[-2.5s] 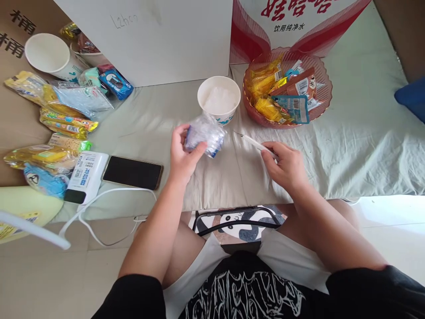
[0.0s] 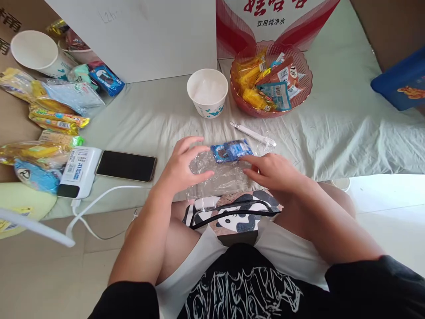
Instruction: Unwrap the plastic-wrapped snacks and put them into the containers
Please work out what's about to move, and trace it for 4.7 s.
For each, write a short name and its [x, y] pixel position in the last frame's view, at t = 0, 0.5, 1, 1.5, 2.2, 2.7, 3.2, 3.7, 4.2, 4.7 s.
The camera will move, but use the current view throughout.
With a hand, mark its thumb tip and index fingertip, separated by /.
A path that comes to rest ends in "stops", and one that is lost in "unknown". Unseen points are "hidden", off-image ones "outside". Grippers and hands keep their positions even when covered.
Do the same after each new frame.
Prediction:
blue snack packet: [232, 151] [230, 153] [234, 147] [236, 149] [321, 42] [279, 52] [277, 54] [280, 52] stops
clear plastic wrap: [216, 170] [215, 174] [220, 166] [216, 166] [223, 157] [214, 144] [212, 143] [214, 159] [221, 161] [222, 148]
left hand: [209, 170]/[209, 152] [217, 143]/[215, 152] [218, 140]/[210, 147] [204, 136]/[202, 141] [200, 135]/[201, 143] [204, 132]/[203, 140] [206, 132]/[205, 139] [206, 139]/[200, 148] [200, 131]/[198, 146] [196, 133]/[186, 121]
right hand: [245, 170]/[237, 165] [231, 165]/[229, 142] [237, 156]/[232, 137] [237, 153]/[236, 137] [294, 61]/[325, 14] [268, 45]/[286, 42] [271, 41]/[277, 30] [232, 163]/[230, 156] [237, 151]/[240, 124] [258, 130]/[265, 135]

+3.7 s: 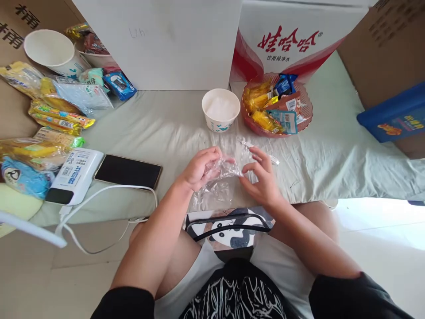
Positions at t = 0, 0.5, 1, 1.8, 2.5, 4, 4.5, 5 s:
clear plastic wrap: [224, 172] [231, 175] [233, 162] [235, 154] [240, 180] [237, 192] [246, 175] [253, 191]
left hand: [222, 154]/[212, 160] [213, 144]/[208, 157] [212, 146]/[200, 133] [196, 142]/[199, 159] [179, 164]/[180, 170] [204, 166]/[219, 152] [233, 170]/[230, 170] [228, 160]/[232, 177]
right hand: [240, 177]/[239, 170] [249, 167]/[249, 140] [268, 149]/[273, 154] [289, 152]/[271, 163] [330, 172]/[292, 173] [242, 186]/[242, 187] [258, 171]/[253, 176] [267, 181]/[261, 196]

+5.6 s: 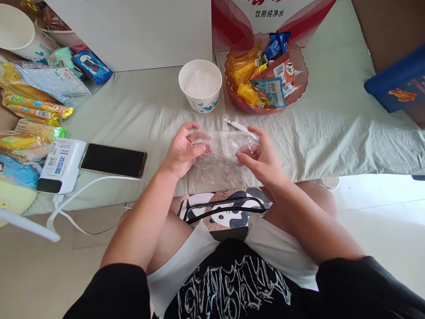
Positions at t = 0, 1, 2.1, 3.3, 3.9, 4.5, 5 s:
clear plastic wrap: [222, 158] [226, 155] [230, 151] hidden hidden hidden hidden
blue snack packet: [93, 67] [93, 67] [93, 67] [93, 67] [93, 67] [154, 81] [213, 145]
clear plastic wrap: [93, 67] [93, 67] [93, 67] [93, 67] [93, 67] [159, 91] [211, 149]
left hand: [209, 148]/[205, 133] [208, 149]/[208, 153] [203, 138]/[205, 139] [174, 144]/[172, 141] [176, 149]/[183, 150] [174, 145]/[182, 133] [217, 160]/[207, 128]
right hand: [236, 153]/[246, 127] [242, 148]/[247, 150] [228, 155]/[243, 156] [158, 70]/[164, 68] [119, 101]/[99, 84] [152, 117]/[166, 96] [224, 156]/[214, 146]

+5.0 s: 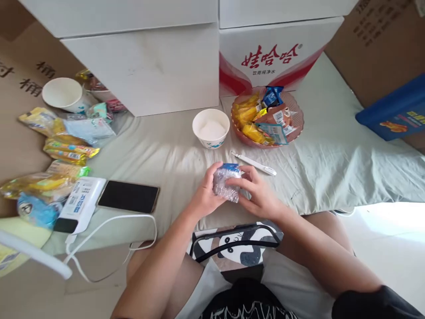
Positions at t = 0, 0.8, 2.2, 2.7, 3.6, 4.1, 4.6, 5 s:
white craft knife: [255, 164] [240, 167] [251, 169] stops
blue snack packet: [228, 180] [202, 154] [220, 182] [225, 182] [227, 191] [227, 191] [219, 186] [226, 193]
clear plastic wrap: [226, 184] [203, 157] [211, 177] [210, 178] [211, 184] [216, 205] [218, 208] [211, 200]
left hand: [232, 193]/[221, 163] [209, 167]/[191, 151] [200, 163]/[192, 168] [187, 168]/[182, 169] [200, 187]/[200, 177] [212, 229]/[212, 228] [219, 188]/[217, 181] [206, 171]/[207, 178]
right hand: [238, 190]/[229, 181] [246, 175]/[240, 177] [235, 186]/[230, 184] [255, 174]/[251, 176] [259, 190]/[256, 198] [254, 191]/[248, 181] [231, 196]/[222, 182] [228, 196]/[218, 178]

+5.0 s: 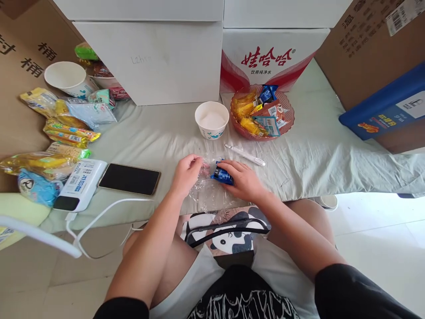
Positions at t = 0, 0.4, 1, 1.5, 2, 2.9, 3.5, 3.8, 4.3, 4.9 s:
blue snack packet: [222, 175] [265, 157] [286, 88] [283, 94] stops
clear plastic wrap: [207, 184] [210, 182] [209, 173] [209, 165] [207, 171] [209, 189] [222, 174] [229, 173] [226, 177] [221, 169]
left hand: [204, 157]/[204, 164] [196, 156]/[198, 163] [201, 156]/[202, 164] [201, 158]/[202, 164] [202, 157]/[202, 165] [194, 157]/[189, 169] [174, 137]/[197, 145] [214, 172]/[208, 151] [213, 168]/[207, 158] [194, 150]/[190, 156]
right hand: [223, 182]/[214, 166] [263, 154]/[256, 138] [295, 87]/[292, 82] [295, 96]/[288, 92] unknown

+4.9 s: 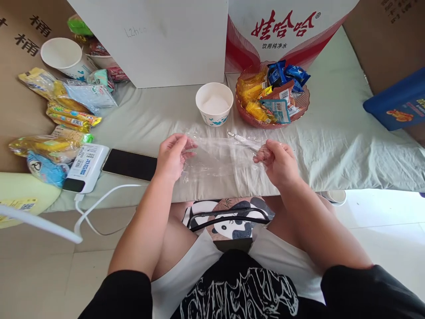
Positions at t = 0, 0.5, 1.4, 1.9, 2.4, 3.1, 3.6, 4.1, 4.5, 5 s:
clear plastic wrap: [220, 158] [221, 170] [225, 162] [228, 160] [235, 154] [211, 181] [236, 168] [228, 158] [229, 173] [227, 162]
left hand: [192, 137]/[189, 143] [193, 149]/[189, 142] [166, 134]/[166, 128] [186, 137]/[177, 125] [183, 139]/[172, 127] [204, 147]/[208, 136] [192, 133]/[196, 123] [229, 160]/[230, 155] [215, 162]/[212, 162] [210, 150]/[214, 156]
right hand: [263, 136]/[271, 158] [262, 141]/[273, 135] [281, 137]/[285, 136] [275, 136]/[287, 126] [317, 116]/[293, 126] [224, 192]/[229, 191] [236, 158]/[231, 151] [235, 155]/[233, 146] [242, 159]/[240, 166] [243, 152]/[246, 137]

